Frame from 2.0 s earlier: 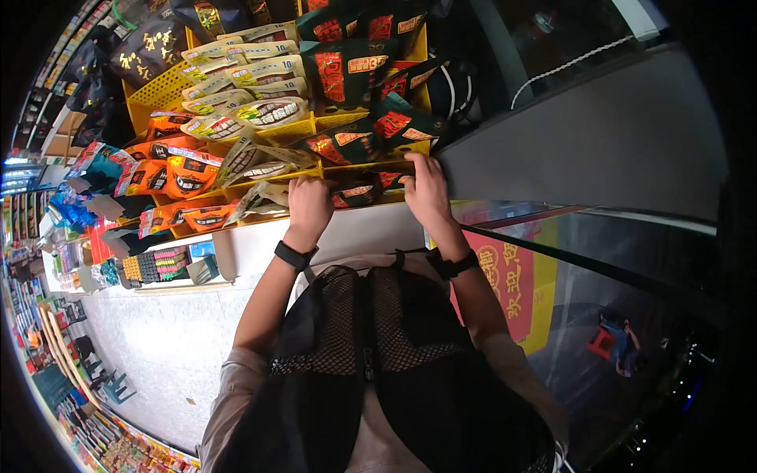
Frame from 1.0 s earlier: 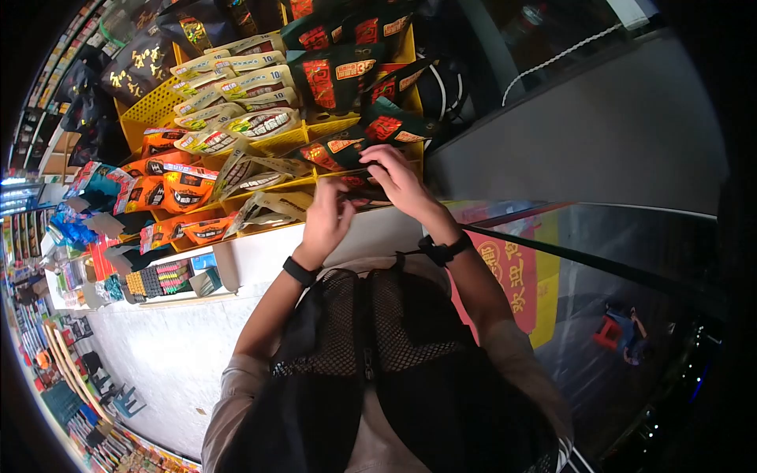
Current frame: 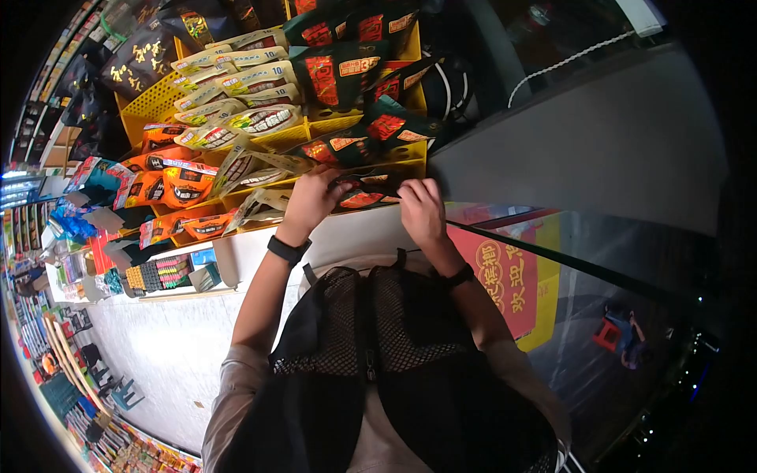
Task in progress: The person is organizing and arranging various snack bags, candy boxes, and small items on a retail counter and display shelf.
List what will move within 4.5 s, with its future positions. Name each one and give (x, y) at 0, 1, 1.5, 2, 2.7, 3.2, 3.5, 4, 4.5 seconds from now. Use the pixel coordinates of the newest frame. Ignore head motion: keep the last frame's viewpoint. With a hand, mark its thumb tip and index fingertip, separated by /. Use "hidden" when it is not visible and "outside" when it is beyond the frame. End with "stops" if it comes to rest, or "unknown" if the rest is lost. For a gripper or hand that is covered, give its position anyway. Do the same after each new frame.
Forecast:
dark green snack bag: (338, 74) (338, 74) (338, 74) (346, 74) (366, 86) (358, 87) (350, 92) (357, 93) (357, 97)
dark green snack bag: (399, 83) (399, 83) (399, 83) (399, 83) (388, 69) (381, 62) (378, 58) (386, 59) (388, 60)
left hand: (345, 183)/(342, 173) (330, 191)/(330, 187) (325, 194)/(324, 186) (313, 52)/(310, 40) (347, 80)/(344, 65) (319, 89)/(324, 76) (301, 86)/(296, 77) (327, 90)/(319, 70) (328, 88)/(328, 73)
right hand: (403, 198)/(402, 192) (413, 196)/(409, 184) (423, 199)/(421, 181) (414, 88)/(412, 56) (407, 39)/(397, 18) (351, 54)/(358, 46) (410, 58)/(412, 48) (408, 53)/(422, 43) (378, 100)/(396, 90)

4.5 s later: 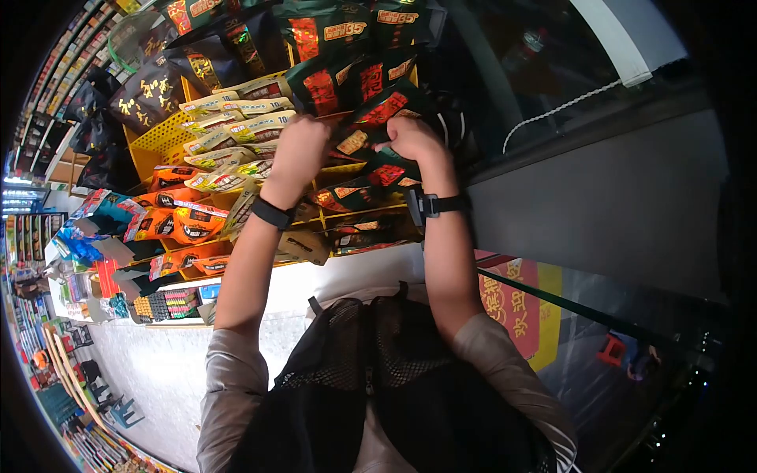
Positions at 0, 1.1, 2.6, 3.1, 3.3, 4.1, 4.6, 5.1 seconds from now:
dark green snack bag: (323, 88) (323, 88) (343, 83) (343, 87) (349, 85) (345, 90) stops
dark green snack bag: (383, 76) (383, 76) (365, 59) (378, 59) (382, 58) (372, 57) stops
dark green snack bag: (329, 33) (329, 33) (329, 33) (329, 33) (329, 33) (336, 25) (361, 29) (349, 34)
left hand: (332, 138)/(331, 124) (333, 137)/(322, 129) (317, 85)/(315, 76) (315, 89)/(303, 79) (323, 86)/(307, 81) (298, 7)/outside (252, 65)/(247, 53) (190, 286)/(190, 280)
right hand: (379, 147)/(397, 137) (406, 105)/(417, 99) (359, 53)/(360, 46) (399, 55)/(408, 52) (402, 60)/(413, 57) outside (407, 15)/(411, 18) (376, 20)/(392, 1)

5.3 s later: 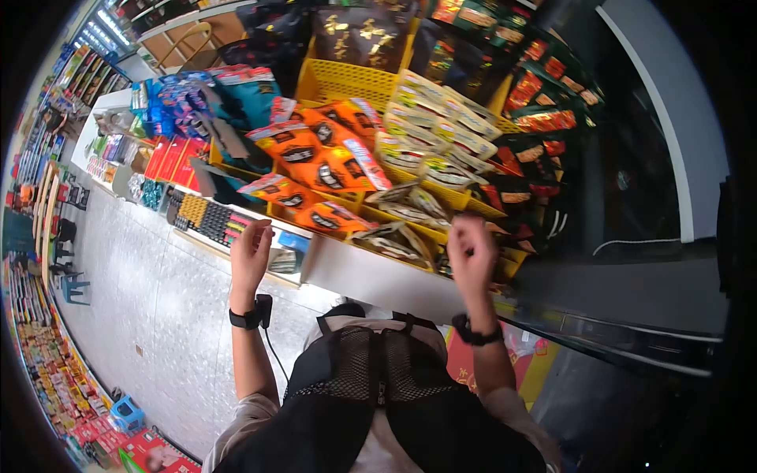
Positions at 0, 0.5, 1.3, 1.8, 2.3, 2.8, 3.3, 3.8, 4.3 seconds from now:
teal snack bag: hidden (252, 151) (252, 151) (237, 144) (220, 135) (226, 129) (228, 133) (219, 134) (198, 129)
left hand: (269, 229)/(269, 223) (259, 242)/(261, 237) (178, 161)/(177, 150) (196, 124)/(198, 120) (183, 150)/(184, 148) (210, 128)/(214, 122) (211, 129)/(214, 128) (214, 156)/(212, 140) (200, 150)/(201, 146)
right hand: (452, 232)/(455, 227) (355, 271)/(357, 261) (246, 190)/(249, 179) (222, 130)/(220, 126) (214, 120)/(214, 115) (193, 151)/(201, 143) (237, 156)/(241, 155) (231, 157)/(240, 155) (236, 160)/(247, 154)

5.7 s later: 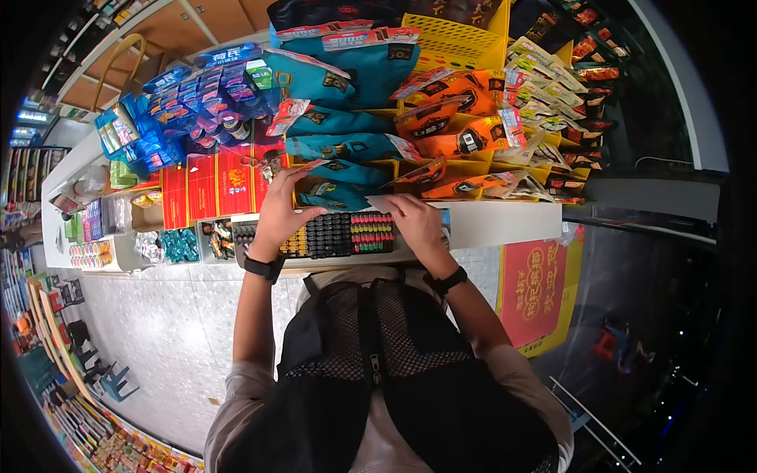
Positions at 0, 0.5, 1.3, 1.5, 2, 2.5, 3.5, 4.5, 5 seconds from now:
teal snack bag: (310, 78) (310, 78) (314, 81) (319, 92) (338, 85) (328, 88) (335, 79) (315, 78) (315, 78)
teal snack bag: (376, 65) (376, 65) (369, 65) (370, 71) (344, 53) (371, 60) (362, 47) (351, 51) (351, 51)
left hand: (321, 203)/(307, 175) (315, 195)/(299, 183) (286, 69)/(280, 46) (293, 79)/(295, 73) (318, 70)/(319, 54) (342, 49)/(336, 43) (282, 59)/(288, 50) (258, 94)/(256, 72) (305, 105)/(298, 78)
right hand: (392, 204)/(389, 197) (396, 199)/(394, 193) (394, 42)/(401, 11) (386, 60)/(388, 48) (347, 49)/(347, 46) (328, 91)/(340, 66) (372, 69)/(403, 40) (392, 80)/(395, 67) (346, 180)/(344, 166)

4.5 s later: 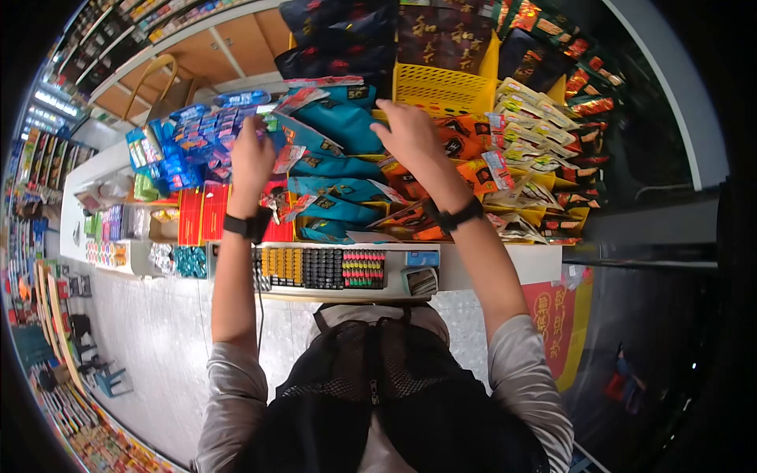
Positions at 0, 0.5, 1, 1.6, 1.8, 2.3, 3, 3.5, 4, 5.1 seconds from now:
blue and pink candy packs: hidden hidden hidden hidden hidden hidden hidden hidden (183, 143) (190, 166)
left hand: (263, 136)/(263, 117) (301, 149)/(297, 125) (189, 237)/(192, 230) (195, 257)/(198, 251) (189, 244)/(192, 237) (170, 217)/(174, 209) (141, 296)/(135, 283) (153, 209)/(151, 195) (174, 156)/(170, 141) (200, 144)/(198, 121)
right hand: (375, 128)/(379, 116) (327, 216)/(325, 204) (358, 116)/(373, 98) (307, 137)/(311, 123) (237, 167)/(236, 154) (225, 137)/(226, 112) (239, 159)/(240, 145) (201, 154)/(199, 140) (198, 145)/(192, 132) (198, 188)/(188, 162)

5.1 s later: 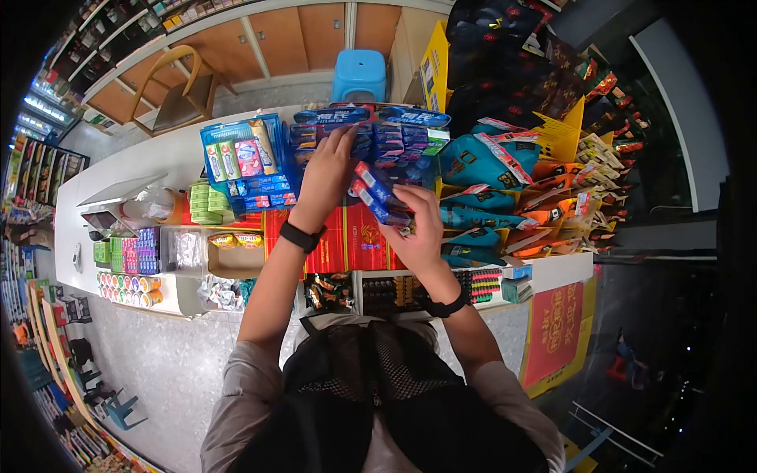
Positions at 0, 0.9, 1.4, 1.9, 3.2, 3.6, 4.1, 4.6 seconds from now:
blue and pink candy packs: (378, 195) (361, 140) (333, 138) hidden hidden hidden hidden hidden
blue and orange candy packs: hidden hidden hidden (299, 134) (356, 153) (336, 137) (328, 135) hidden
left hand: (350, 161)/(355, 130) (323, 158)/(326, 132) (335, 186)/(329, 150) (349, 198)/(344, 170) (305, 153)/(308, 133) (302, 156)/(302, 135) (305, 162)/(298, 133) (311, 173)/(299, 138)
right hand: (380, 222)/(393, 192) (364, 158)/(368, 127) (353, 152)/(351, 126) (305, 151)/(299, 141) (362, 170)/(368, 139) (341, 152)/(342, 121) (334, 144)/(333, 109) (334, 149)/(327, 133)

